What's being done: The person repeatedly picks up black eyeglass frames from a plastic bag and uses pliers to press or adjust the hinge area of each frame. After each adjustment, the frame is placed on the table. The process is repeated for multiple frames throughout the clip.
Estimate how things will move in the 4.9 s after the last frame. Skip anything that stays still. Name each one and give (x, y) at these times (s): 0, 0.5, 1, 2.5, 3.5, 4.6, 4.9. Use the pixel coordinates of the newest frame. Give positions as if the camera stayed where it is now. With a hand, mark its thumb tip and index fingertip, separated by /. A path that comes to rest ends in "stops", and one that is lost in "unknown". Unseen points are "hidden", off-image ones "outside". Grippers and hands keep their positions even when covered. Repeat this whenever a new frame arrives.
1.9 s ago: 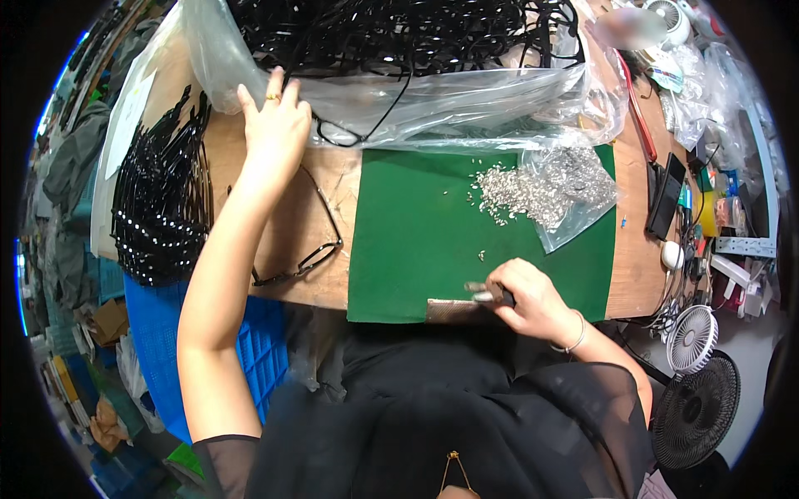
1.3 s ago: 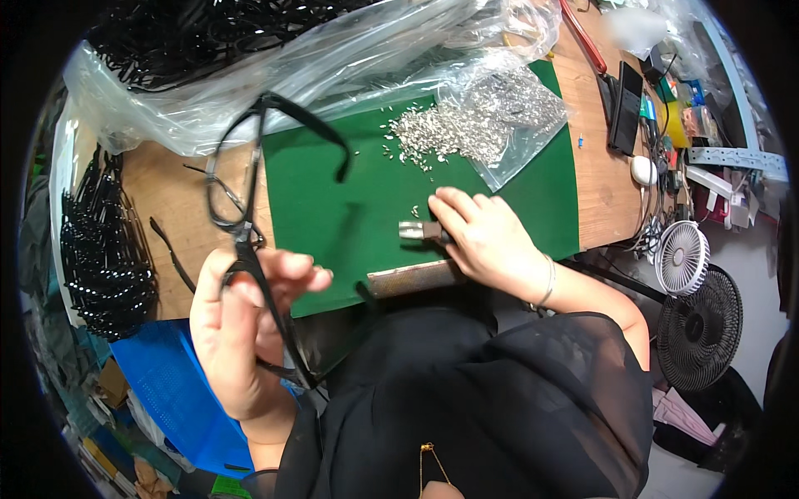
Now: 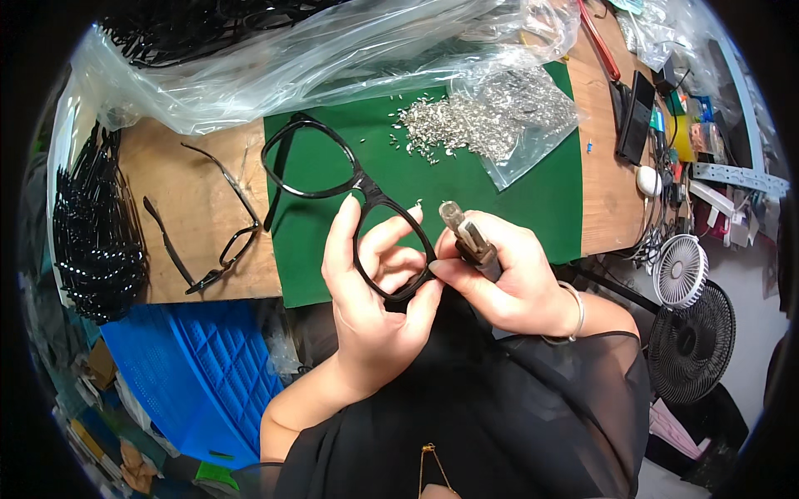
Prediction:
metal pliers: (474, 243) (459, 233) (455, 229) (468, 207) (462, 224) (454, 234) (439, 310)
black eyeglass frame: (366, 190) (359, 188) (360, 190) (374, 258) (406, 285) (388, 303) (373, 331)
left hand: (436, 280)/(349, 199) (431, 286)/(338, 197) (432, 295)/(339, 200) (394, 330)/(355, 259) (434, 306)/(408, 256) (419, 340)/(402, 273) (394, 373)/(400, 324)
right hand: (440, 271)/(444, 255) (424, 279)/(430, 266) (423, 284)/(420, 276) (473, 224)/(474, 198) (417, 250)/(424, 241) (418, 286)/(419, 256) (434, 335)/(429, 306)

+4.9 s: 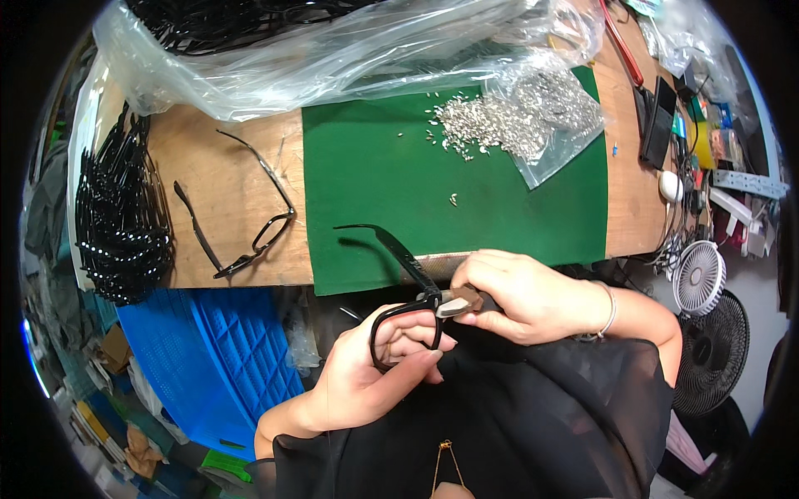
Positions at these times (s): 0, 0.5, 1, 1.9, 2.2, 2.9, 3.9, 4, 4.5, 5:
metal pliers: (471, 301) (460, 298) (502, 212) (490, 210) (491, 212) (451, 191) (477, 186) (506, 182) (536, 204) (520, 239)
black eyeglass frame: (407, 318) (404, 328) (273, 273) (268, 216) (260, 241) stops
black eyeglass frame: hidden hidden hidden hidden hidden outside (416, 188) (418, 181) (436, 164) (430, 167)
left hand: (426, 361)/(433, 312) (420, 337)/(429, 312) (302, 292)/(305, 271) (286, 216)/(269, 198) (294, 22)/outside (87, 130)/(143, 64) (463, 288)/(391, 192) (472, 275)/(394, 184) (494, 253)/(419, 174) (481, 277)/(398, 172)
right hand: (465, 325)/(461, 297) (460, 301)/(464, 277) (482, 234)/(480, 213) (474, 230)/(474, 220) (476, 228)/(475, 220) (476, 203)/(465, 159) (488, 201)/(493, 187) (494, 206)/(501, 194) (495, 238)/(494, 219) (484, 270)/(463, 237)

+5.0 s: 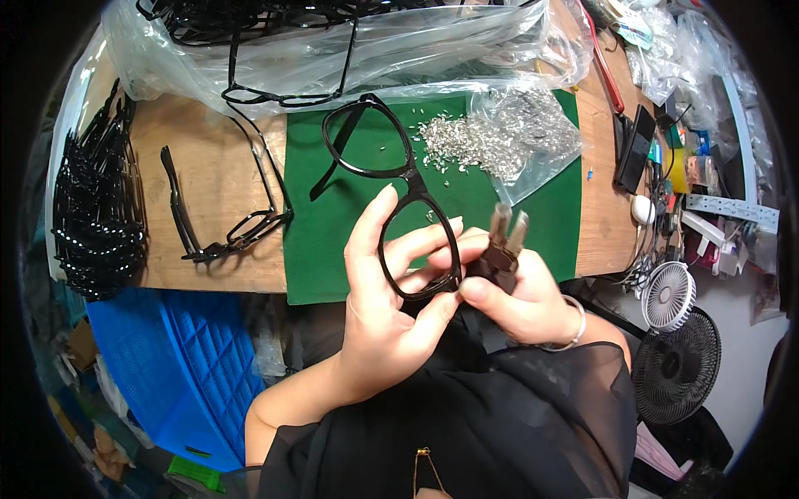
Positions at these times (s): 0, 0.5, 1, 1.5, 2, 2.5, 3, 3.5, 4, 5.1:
metal pliers: (498, 256) (467, 296) (469, 265) (462, 223) (442, 214) (496, 236) (463, 309) (450, 322) (460, 279) (453, 261)
black eyeglass frame: (415, 182) (421, 194) (429, 180) (398, 277) (411, 289) (439, 289) (401, 326) (408, 353) (318, 281) (239, 259)
left hand: (458, 292)/(384, 185) (448, 307)/(384, 192) (435, 288)/(379, 179) (412, 354)/(374, 261) (418, 326)/(419, 304) (454, 317)/(438, 265) (417, 363)/(420, 314) (412, 369)/(419, 338) (343, 303)/(341, 270) (262, 117)/(257, 103)
right hand: (461, 285)/(441, 253) (470, 321)/(474, 296) (472, 290)/(467, 255) (469, 241)/(474, 214) (454, 229)/(459, 214) (450, 260)/(456, 247) (461, 321)/(455, 301) (456, 322)/(453, 302) (450, 298)/(456, 271) (453, 276)/(457, 260)

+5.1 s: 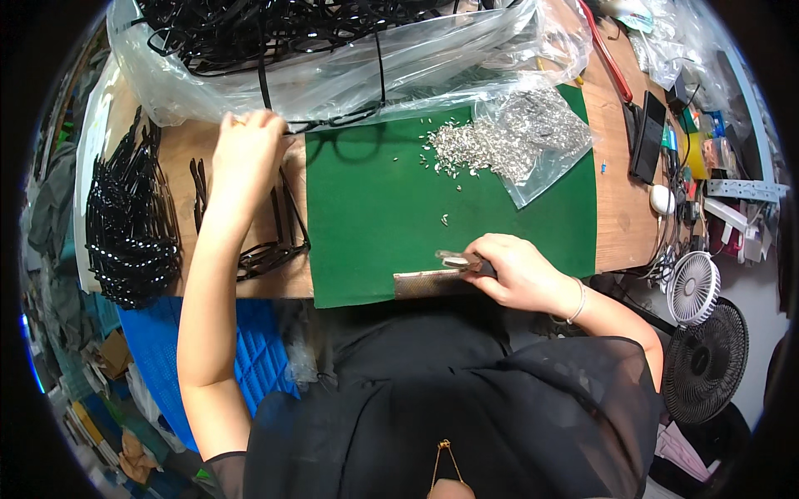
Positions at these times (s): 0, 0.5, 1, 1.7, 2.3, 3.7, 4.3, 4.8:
metal pliers: (469, 263) (446, 257) (450, 213) (514, 255) (502, 240) (472, 256) (447, 215) (481, 225)
black eyeglass frame: (306, 125) (391, 168) (357, 243) (426, 194) (424, 195) (411, 207) (411, 330) (416, 290)
left hand: (283, 137)/(278, 125) (331, 225)/(331, 215) (390, 332)/(320, 242) (469, 282)/(403, 201) (468, 284)/(398, 205) (436, 305)/(392, 205) (404, 393)/(409, 312) (438, 307)/(421, 267)
right hand: (470, 277)/(474, 262) (471, 258)/(455, 221) (460, 229)/(463, 215) (474, 274)/(481, 262) (466, 273)/(466, 262) (468, 270)/(474, 254) (459, 232)/(460, 220) (457, 246)/(463, 234)

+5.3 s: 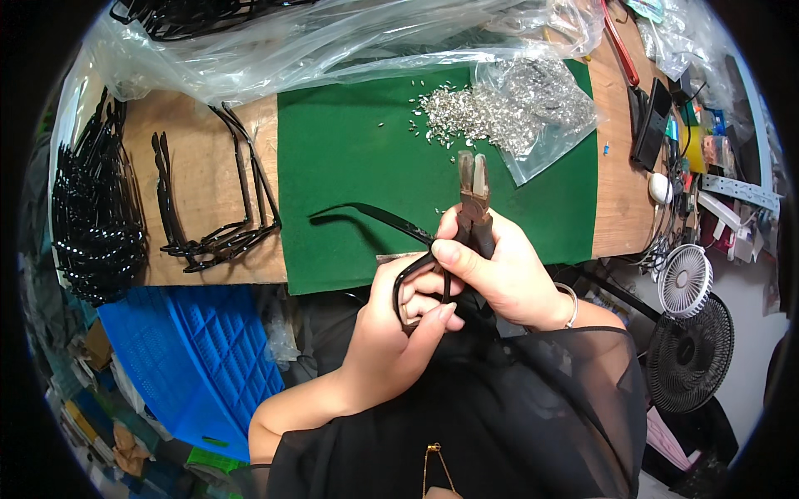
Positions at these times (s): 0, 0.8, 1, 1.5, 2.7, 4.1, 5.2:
metal pliers: (474, 208) (442, 315) (438, 308) (472, 229) (447, 259) (481, 230) (441, 279)
black eyeglass frame: (422, 281) (394, 350) (386, 343) (251, 253) hidden (232, 256) (232, 256)
black eyeglass frame: hidden hidden hidden hidden (367, 166) (406, 180) (377, 188)
left hand: (446, 310)/(430, 254) (407, 366)/(410, 334) (403, 355)/(408, 326) (271, 266)/(268, 224) (292, 282)/(303, 201) (452, 284)/(372, 192) (418, 300)/(348, 190)
right hand: (438, 246)/(445, 239) (448, 319)/(448, 297) (436, 312)/(446, 289) (458, 254)/(466, 228) (477, 260)/(465, 220) (450, 275)/(442, 264) (458, 303)/(455, 265)

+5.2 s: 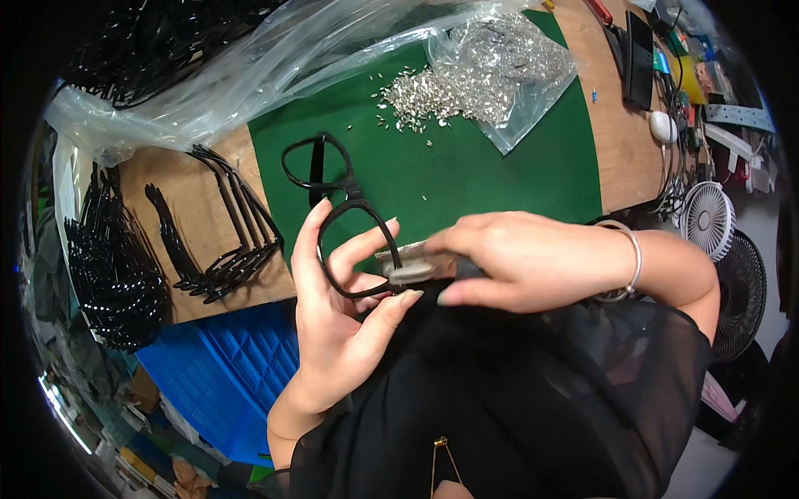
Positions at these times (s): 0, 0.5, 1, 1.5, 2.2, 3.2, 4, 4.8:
metal pliers: (437, 268) (438, 198) (434, 195) (442, 195) (470, 214) (445, 321) (448, 220) (440, 205)
black eyeglass frame: (351, 192) (355, 256) (379, 284) (407, 280) (390, 305) (398, 353) (248, 286) hidden
left hand: (411, 295)/(322, 202) (398, 322)/(328, 256) (409, 304)/(384, 270) (438, 299)/(405, 250) (420, 344)/(403, 281) (427, 375)/(393, 308) (258, 274)/(236, 247) (144, 252)/(132, 235)
right hand: (457, 290)/(451, 250) (451, 212)/(445, 187) (441, 220)/(439, 202) (409, 243)/(417, 237) (430, 276)/(434, 244) (442, 306)/(444, 290) (445, 242)/(440, 221) (440, 228)/(439, 204)

